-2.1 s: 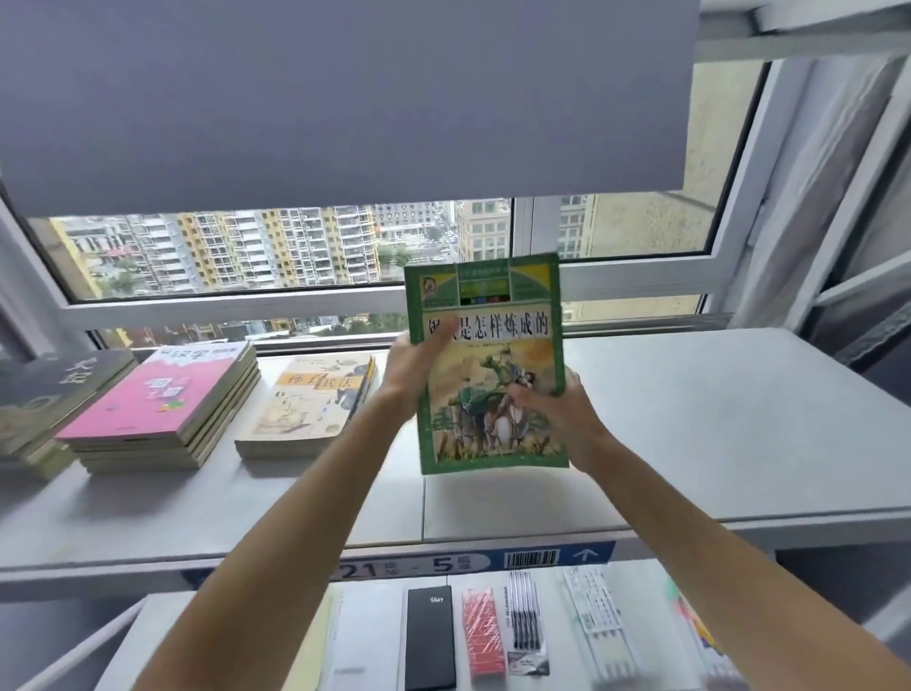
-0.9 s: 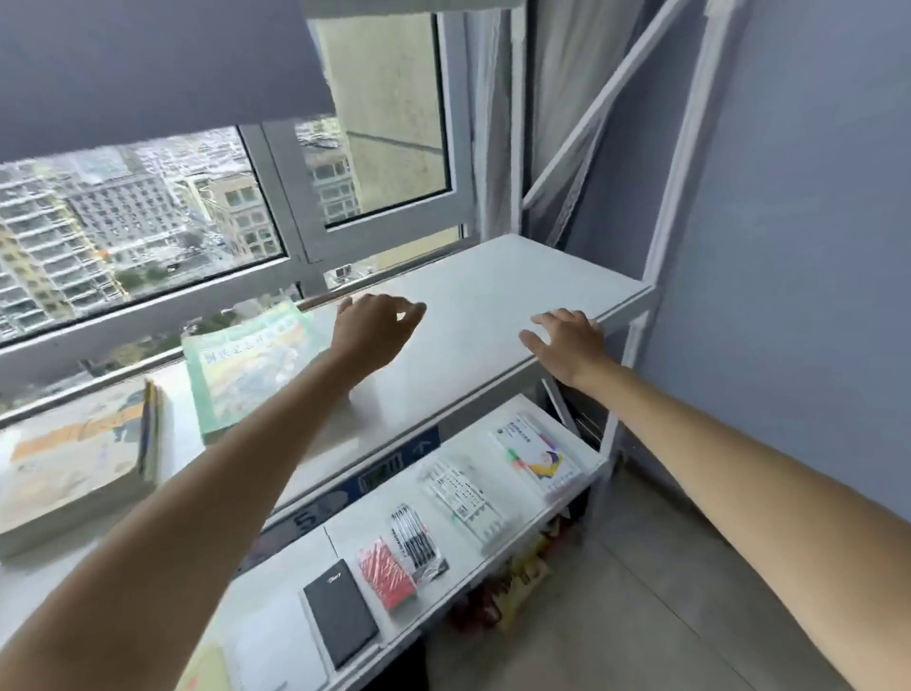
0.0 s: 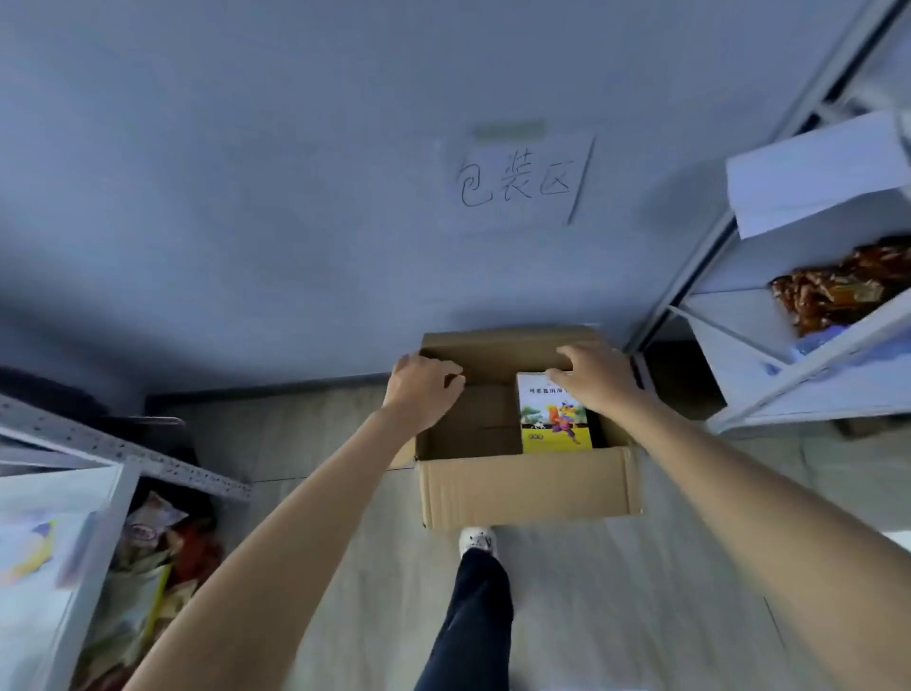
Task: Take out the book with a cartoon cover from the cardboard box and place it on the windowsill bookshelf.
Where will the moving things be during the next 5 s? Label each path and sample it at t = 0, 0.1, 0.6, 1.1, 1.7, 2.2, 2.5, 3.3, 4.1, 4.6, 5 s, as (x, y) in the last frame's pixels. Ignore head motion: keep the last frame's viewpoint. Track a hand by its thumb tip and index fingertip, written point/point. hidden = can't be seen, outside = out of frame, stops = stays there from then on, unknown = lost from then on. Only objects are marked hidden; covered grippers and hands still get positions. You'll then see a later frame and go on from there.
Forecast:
stack of books with white and yellow cartoon fox cover: (554, 413) (554, 413) (554, 413) (554, 415) (559, 414) (560, 413) (558, 413) (550, 412) (497, 375) (333, 343) outside
left hand: (458, 371)/(459, 370) (488, 369)/(488, 369) (518, 408)/(510, 412) (538, 405)/(522, 420) (545, 411)/(525, 420) (547, 410)/(530, 418) (542, 404)/(527, 416) (533, 395)/(511, 415) (474, 368)/(489, 380) (282, 352)/(321, 360) outside
right hand: (547, 371)/(561, 350) (568, 373)/(580, 363) (574, 402)/(583, 402) (571, 420)/(578, 429) (572, 416)/(575, 424) (572, 414)/(575, 423) (571, 415)/(573, 422) (565, 411)/(570, 420) (520, 365)/(519, 382) (376, 336)/(374, 341) outside

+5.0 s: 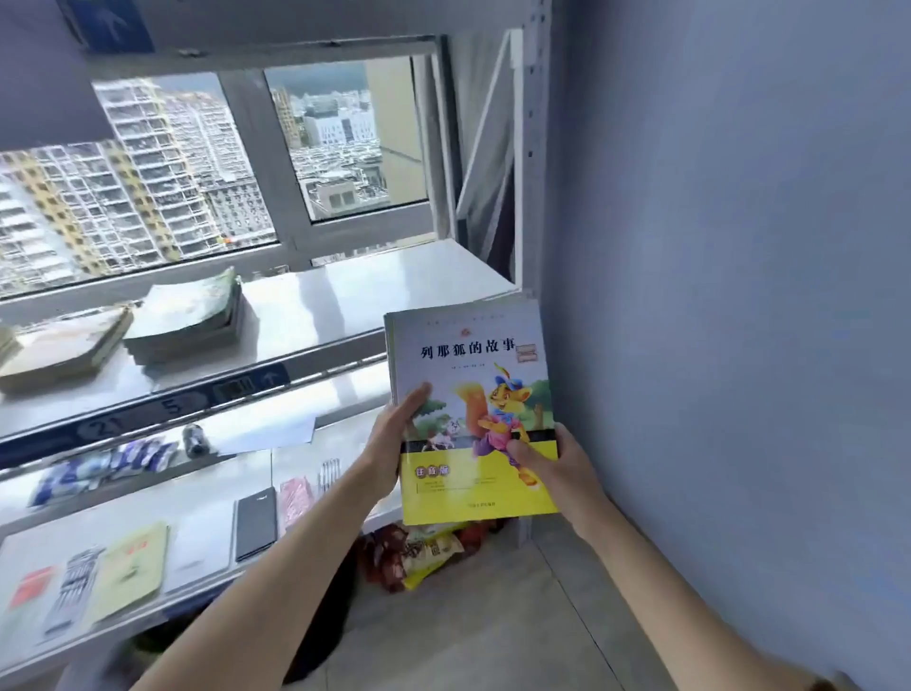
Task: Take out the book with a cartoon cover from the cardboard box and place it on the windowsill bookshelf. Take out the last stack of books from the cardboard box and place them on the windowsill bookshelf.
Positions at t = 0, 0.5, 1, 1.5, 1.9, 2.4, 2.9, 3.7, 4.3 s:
stack of books with white and yellow cartoon fox cover: (473, 410) (295, 293) (290, 269) (288, 265) (282, 251) (296, 282) (289, 278) stops
left hand: (439, 394)/(443, 411) (255, 276)/(276, 300) (264, 258)/(254, 258) (258, 257)/(254, 255) (257, 236)/(260, 246) (279, 273)/(270, 293) (325, 256)/(315, 263) (654, 539)/(635, 533) outside
right hand: (503, 447)/(517, 431) (335, 330)/(349, 311) (328, 306)/(334, 286) (313, 294)/(324, 285) (301, 274)/(305, 269) (301, 281)/(319, 286) (376, 270)/(398, 264) (772, 663)/(812, 671) outside

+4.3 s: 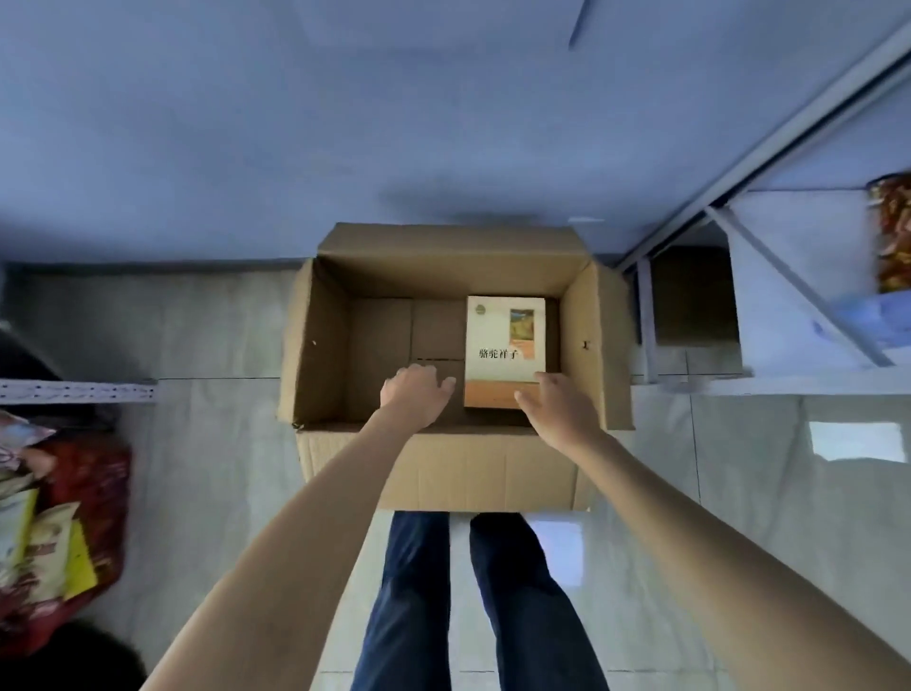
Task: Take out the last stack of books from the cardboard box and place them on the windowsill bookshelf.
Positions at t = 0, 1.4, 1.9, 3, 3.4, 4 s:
stack of books with cream and orange cover: (505, 352) (456, 343) outside hidden hidden hidden
left hand: (451, 377)/(432, 380) (414, 304)/(417, 328) outside unknown
right hand: (518, 388)/(536, 377) (469, 353)/(481, 358) outside/(113, 283) unknown

